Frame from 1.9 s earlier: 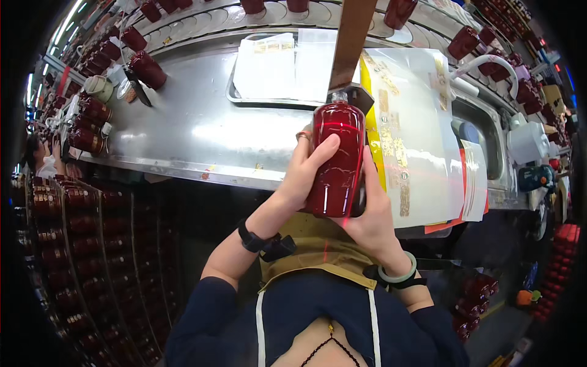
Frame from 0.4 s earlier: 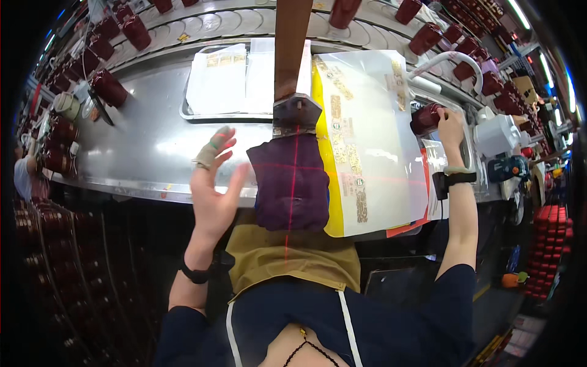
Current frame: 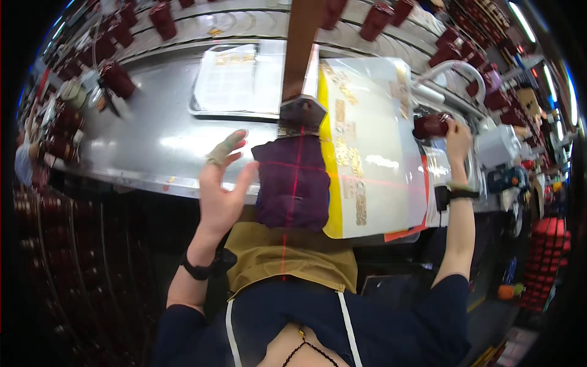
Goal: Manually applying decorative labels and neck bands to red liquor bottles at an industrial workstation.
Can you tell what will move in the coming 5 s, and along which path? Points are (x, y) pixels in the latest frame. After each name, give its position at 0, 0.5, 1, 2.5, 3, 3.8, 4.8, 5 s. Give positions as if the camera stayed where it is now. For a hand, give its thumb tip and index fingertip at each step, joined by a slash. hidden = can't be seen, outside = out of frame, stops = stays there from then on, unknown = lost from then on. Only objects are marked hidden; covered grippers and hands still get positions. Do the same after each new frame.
red liquor bottle: (432, 126) (381, 141) (306, 169) (346, 167) (335, 168) (336, 165) (349, 149) (351, 145)
white sheets of gold label decals: hidden hidden hidden (156, 166) (144, 172) (152, 167) (153, 162) (155, 159)
left hand: (254, 165)/(244, 132) (366, 177)/(353, 111) (330, 187)/(298, 150) (166, 190)/(172, 177) (157, 173)/(163, 167) (170, 163)/(168, 162) (171, 165)/(170, 167) (174, 161)/(172, 165)
right hand: (450, 121)/(452, 122) (421, 112)/(421, 119) (320, 147)/(325, 129) (346, 161)/(368, 124) (329, 158)/(354, 118) (327, 157)/(356, 116) (336, 138)/(367, 104) (339, 134)/(370, 102)

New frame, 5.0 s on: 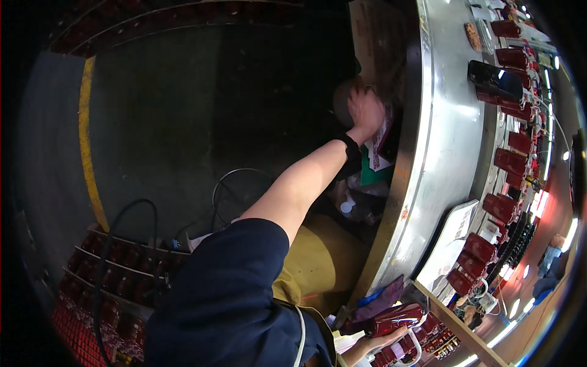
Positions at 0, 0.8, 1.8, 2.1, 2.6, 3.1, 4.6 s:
red liquor bottle: (397, 319) (395, 318) (390, 343) (390, 343) (390, 343) (390, 343) hidden
white sheets of gold label decals: (378, 64) (377, 64) (371, 71) (375, 79) (337, 140) (470, 166) (445, 109)
small dark squeegee: hidden hidden (421, 309) (405, 230) (395, 246) (401, 296) (431, 246)
left hand: (378, 101)/(369, 91) (380, 95)/(380, 85) (390, 93)/(378, 89) (369, 90)/(363, 82) (314, 84)/(323, 73) (447, 137)/(447, 82) (356, 105)/(362, 116)
right hand: (407, 319)/(416, 319) (407, 318)/(416, 321) (415, 290)/(432, 285) (385, 211)/(396, 205) (372, 233)/(379, 223) (441, 271)/(436, 240) (456, 219)/(441, 209)

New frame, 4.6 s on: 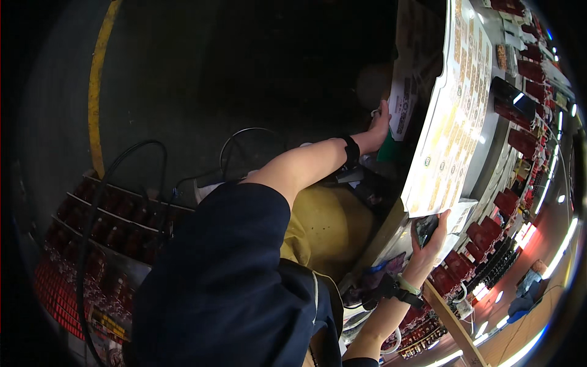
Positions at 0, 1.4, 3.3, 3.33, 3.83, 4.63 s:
white sheet of gold label decals: (413, 69) (413, 69) (409, 57) (409, 57) (407, 53) (410, 60)
left hand: (383, 98)/(383, 107) (390, 119)/(388, 125) (401, 91)/(404, 89) (399, 91)/(403, 89) (402, 89)/(406, 86) (395, 79)/(399, 77)

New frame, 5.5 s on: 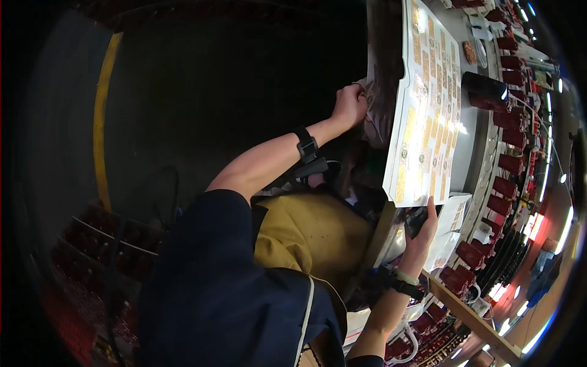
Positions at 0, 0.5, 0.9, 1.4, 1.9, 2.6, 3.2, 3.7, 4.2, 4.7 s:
white sheets of gold label decals: (427, 110) (428, 107) (431, 107) (438, 103) (336, 152) (456, 168) (447, 166) (470, 169) (464, 155) (471, 267)
white sheet of gold label decals: (382, 78) (380, 74) (357, 69) (345, 99) (254, 139) (416, 141) (514, 155) (530, 180) (517, 175) (522, 279)
small dark squeegee: (415, 220) (418, 220) (419, 217) (409, 216) (356, 230) hidden hidden hidden hidden hidden
left hand: (362, 95)/(366, 97) (354, 99)/(360, 99) (322, 91)/(322, 95) (291, 96)/(296, 89) (289, 175)/(295, 152) (326, 46)/(335, 35) (403, 76)/(413, 62) (419, 34)/(424, 23) (417, 35)/(428, 19) (481, 200)/(505, 178)
right hand: (430, 197)/(423, 190) (433, 198)/(426, 191) (433, 197)/(427, 190) (422, 195)/(417, 181) (362, 205)/(365, 192) (456, 268)/(475, 262) (437, 234)/(439, 227) (447, 244)/(452, 235) (438, 234)/(440, 223) (438, 311)/(441, 288)

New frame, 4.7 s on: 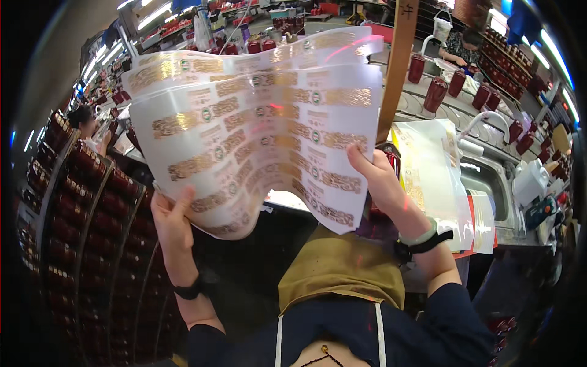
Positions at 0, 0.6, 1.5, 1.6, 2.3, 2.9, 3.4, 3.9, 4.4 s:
white sheets of gold label decals: (261, 147) (494, 182) (479, 184) (478, 184) (461, 179) (474, 182) (490, 185) (481, 182) (474, 183)
left hand: (187, 188)/(177, 170) (448, 226)/(460, 211) (372, 196)/(380, 185) (372, 196)/(379, 185) (368, 200)/(377, 190) (370, 200)/(379, 190) (375, 200)/(384, 189) (371, 200)/(379, 189) (369, 200)/(380, 189)
right hand: (347, 149)/(328, 150) (470, 209)/(463, 205) (505, 182)/(500, 179) (503, 180)/(498, 178) (486, 169)/(501, 180) (485, 174)/(498, 179) (487, 186)/(491, 192) (487, 179)/(497, 179) (478, 175)/(485, 174)

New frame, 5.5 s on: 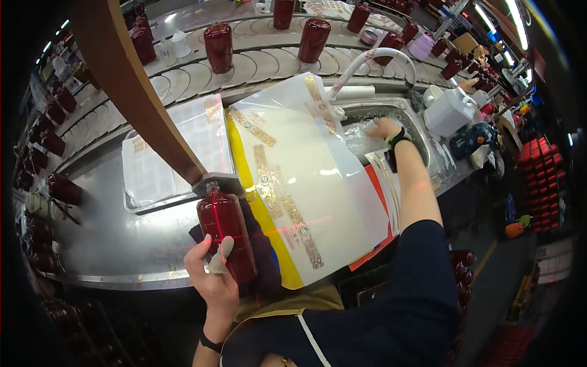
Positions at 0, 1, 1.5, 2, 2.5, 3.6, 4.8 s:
white sheets of gold label decals: (364, 138) (372, 137) (381, 138) (375, 137) (368, 136) (383, 136) (383, 136)
left hand: (220, 258)/(221, 241) (218, 266)/(228, 240) (216, 268)/(224, 241) (217, 264)/(222, 241) (215, 261)/(220, 240) (212, 268)/(191, 239) (258, 280)/(220, 256)
right hand: (367, 133)/(378, 126) (378, 130)/(385, 129) (395, 153)/(410, 153) (398, 141)/(403, 132) (377, 138)/(377, 133) (397, 162)/(402, 151) (396, 161)/(399, 162)

